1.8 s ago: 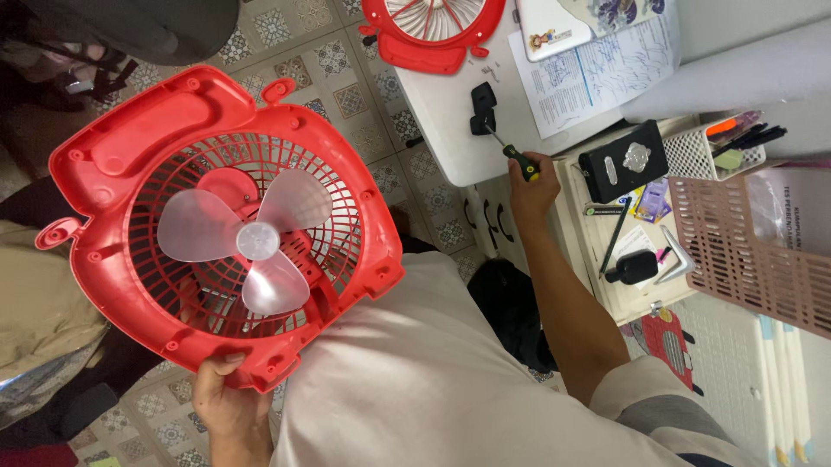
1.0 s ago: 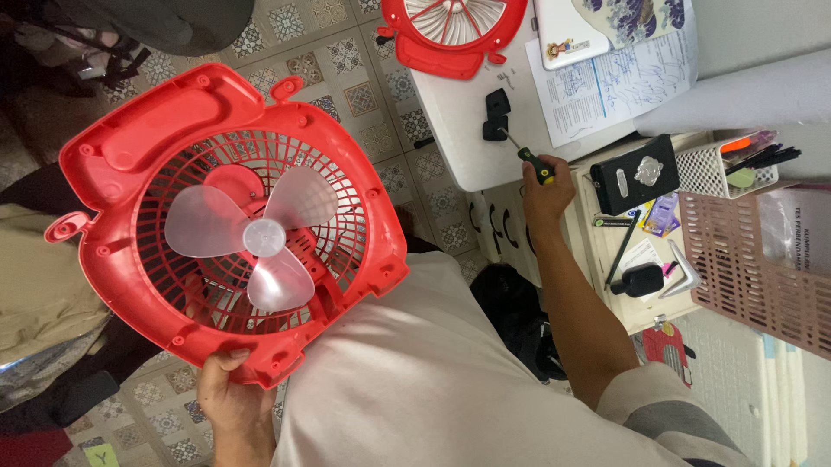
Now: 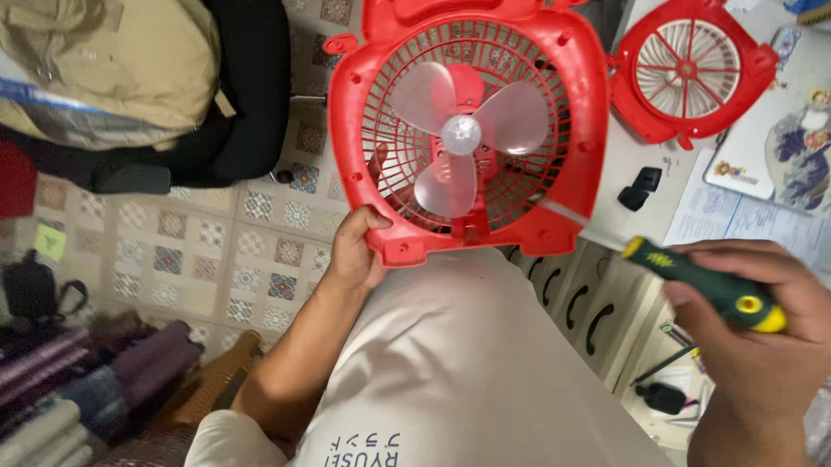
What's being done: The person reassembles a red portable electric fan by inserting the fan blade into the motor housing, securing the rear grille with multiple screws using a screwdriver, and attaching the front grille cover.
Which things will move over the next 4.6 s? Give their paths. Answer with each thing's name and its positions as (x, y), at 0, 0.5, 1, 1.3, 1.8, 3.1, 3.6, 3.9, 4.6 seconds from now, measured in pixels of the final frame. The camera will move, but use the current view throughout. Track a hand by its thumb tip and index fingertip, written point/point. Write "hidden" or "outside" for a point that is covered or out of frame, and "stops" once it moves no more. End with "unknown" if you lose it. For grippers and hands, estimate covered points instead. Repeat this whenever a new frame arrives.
red fan housing with translucent blade: (465, 132) (455, 118) (450, 115) (445, 116) (446, 115) (445, 108) (409, 92) (401, 83) (382, 84)
green and yellow screwdriver: (675, 267) (571, 238) (541, 226) (534, 226) (535, 225) (511, 218) (409, 167) (416, 183) (395, 194)
left hand: (382, 220)/(400, 192) (371, 217)/(381, 187) (369, 216)/(379, 183) (366, 216)/(379, 177) (367, 214)/(382, 179) (362, 215)/(372, 164) (344, 199)/(349, 155) (334, 195)/(334, 143) (338, 205)/(320, 136)
right hand: (674, 280)/(710, 276) (564, 244)/(586, 226) (538, 233)/(553, 210) (531, 233)/(546, 210) (532, 233)/(548, 209) (516, 232)/(516, 202) (440, 217)/(444, 175) (439, 212)/(457, 182) (415, 208)/(398, 167)

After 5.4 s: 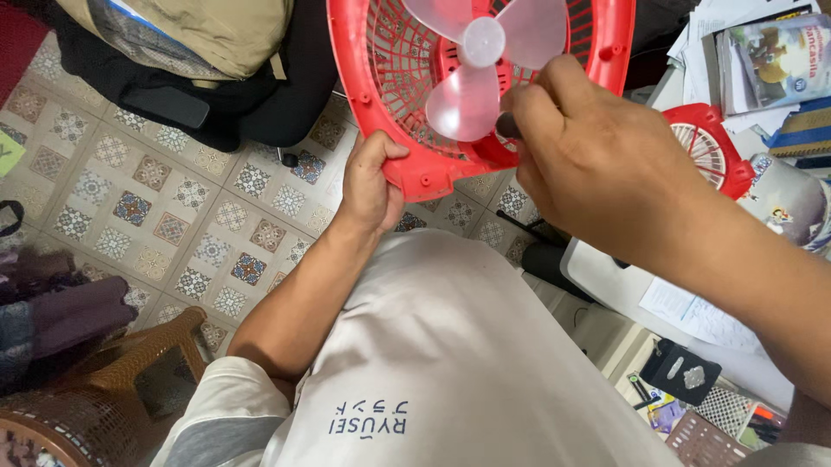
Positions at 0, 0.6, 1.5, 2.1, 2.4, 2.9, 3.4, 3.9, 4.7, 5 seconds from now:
green and yellow screwdriver: (508, 126) (515, 123) (506, 122) (506, 122) (504, 119) (519, 123) (520, 119) (515, 123) (553, 117) (622, 92)
left hand: (398, 145)/(402, 95) (396, 150)/(398, 93) (394, 150)/(395, 94) (394, 149)/(394, 90) (395, 152)/(394, 89) (393, 148)/(393, 89) (393, 149)/(387, 87) (394, 155)/(391, 90) (404, 158)/(403, 96) (408, 160)/(416, 119)
right hand: (517, 143)/(531, 115) (520, 133)/(537, 96) (514, 136)/(531, 110) (523, 148)/(525, 109) (506, 132)/(539, 114) (519, 146)/(562, 122) (514, 145)/(562, 114) (503, 144)/(568, 135) (527, 122)/(585, 110) (584, 90)/(654, 69)

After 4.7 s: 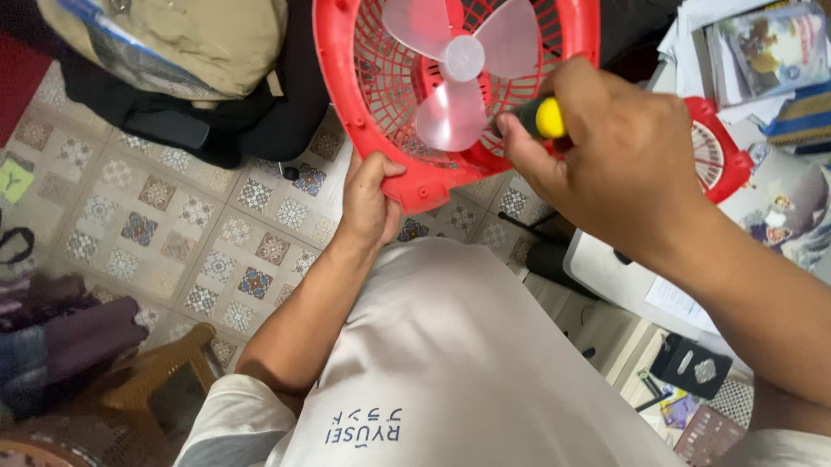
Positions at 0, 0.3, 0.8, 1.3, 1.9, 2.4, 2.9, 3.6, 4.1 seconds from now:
red fan housing with translucent blade: (458, 61) (471, 66) (467, 70) (486, 82) (512, 88) (521, 92) (503, 98) (495, 111) (472, 116)
green and yellow screwdriver: (528, 121) (593, 93) outside (696, 303) (677, 296) (707, 276) (711, 258) (769, 270) (725, 243)
left hand: (393, 167)/(390, 106) (398, 168)/(404, 128) (408, 161)/(411, 101) (432, 150)/(444, 118) (461, 171)/(465, 131) (474, 174)/(466, 124) (455, 177)/(452, 128) (427, 181)/(431, 154) (395, 197)/(407, 167)
right hand: (504, 127)/(558, 112) (556, 93)/(621, 69) outside (705, 311)/(703, 312) (679, 302)/(682, 305) (710, 276)/(721, 285) (711, 252)/(724, 261) (775, 269)/(794, 280) (781, 281)/(784, 255)

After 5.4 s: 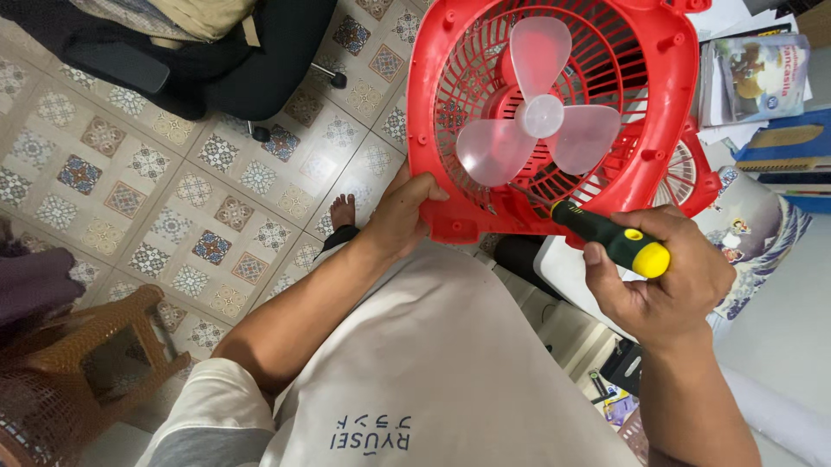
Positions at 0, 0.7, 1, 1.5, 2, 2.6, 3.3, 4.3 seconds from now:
red fan housing with translucent blade: (548, 106) (549, 108) (555, 108) (561, 112) (549, 99) (536, 86) (530, 77) (519, 65)
green and yellow screwdriver: (595, 230) (590, 227) (584, 223) (559, 223) (547, 206) (535, 190) (529, 190) (527, 176)
left hand: (438, 192)/(456, 145) (440, 192)/(458, 145) (441, 192)/(461, 142) (445, 196)/(453, 124) (443, 184)/(436, 104) (437, 180)/(433, 103) (435, 171)/(427, 90) (430, 172)/(418, 78)
right hand: (590, 234)/(626, 215) (584, 233)/(619, 215) (578, 227)/(612, 213) (559, 242)/(580, 205) (548, 223)/(580, 188) (535, 208)/(561, 172) (533, 212)/(547, 175) (518, 199)/(549, 156)

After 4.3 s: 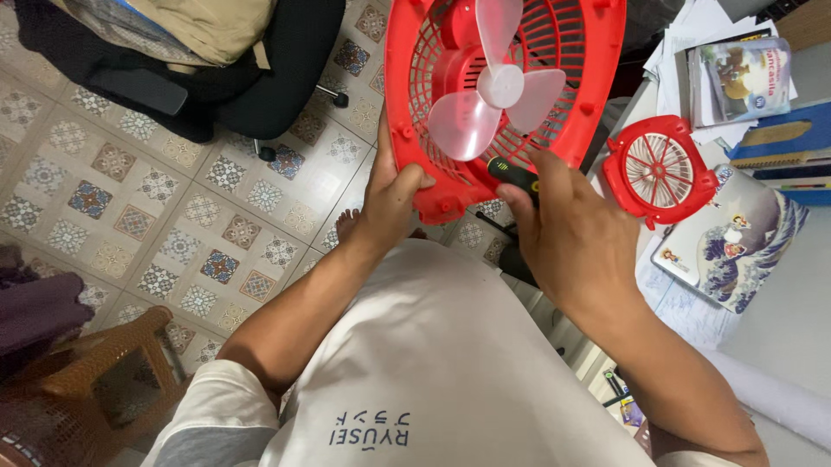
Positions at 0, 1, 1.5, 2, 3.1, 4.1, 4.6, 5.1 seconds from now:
red fan housing with translucent blade: (500, 75) (497, 71) (495, 55) (497, 64) (490, 67) (490, 62) (486, 58) (481, 55)
green and yellow screwdriver: (512, 175) (508, 162) (519, 163) (534, 164) (531, 158) (524, 180) (535, 165) (590, 189)
left hand: (422, 177)/(407, 90) (417, 173)/(403, 94) (410, 165)/(410, 108) (414, 174)/(408, 101) (413, 171)/(404, 99) (405, 170)/(405, 127) (404, 175)/(402, 129) (397, 170)/(400, 137)
right hand: (505, 197)/(532, 156) (510, 186)/(525, 157) (506, 195)/(555, 202) (521, 186)/(548, 178) (536, 198)/(550, 173) (505, 199)/(553, 186) (524, 203)/(559, 161) (577, 207)/(611, 197)

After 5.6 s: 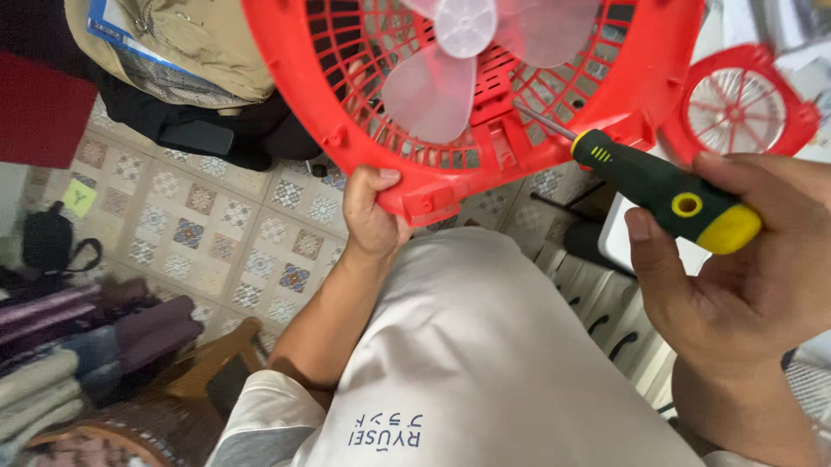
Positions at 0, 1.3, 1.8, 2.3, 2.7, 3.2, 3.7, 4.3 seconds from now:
red fan housing with translucent blade: (470, 45) outside outside outside outside (355, 25) (330, 32) (316, 45)
green and yellow screwdriver: (636, 175) (546, 125) (519, 113) (515, 101) (501, 78) (392, 110) (329, 134) (438, 100)
left hand: (386, 176)/(396, 143) (419, 150)/(403, 85) (412, 145)/(396, 94) (408, 144)/(380, 83) (402, 145)/(373, 85) (339, 175)/(304, 118) (318, 179)/(285, 131) (297, 201)/(283, 159)
right hand: (645, 218)/(718, 182) (534, 164)/(582, 113) (513, 149)/(545, 85) (507, 128)/(556, 99) (501, 117)/(516, 80) (399, 146)/(417, 113) (350, 155)/(362, 127) (452, 126)/(457, 66)

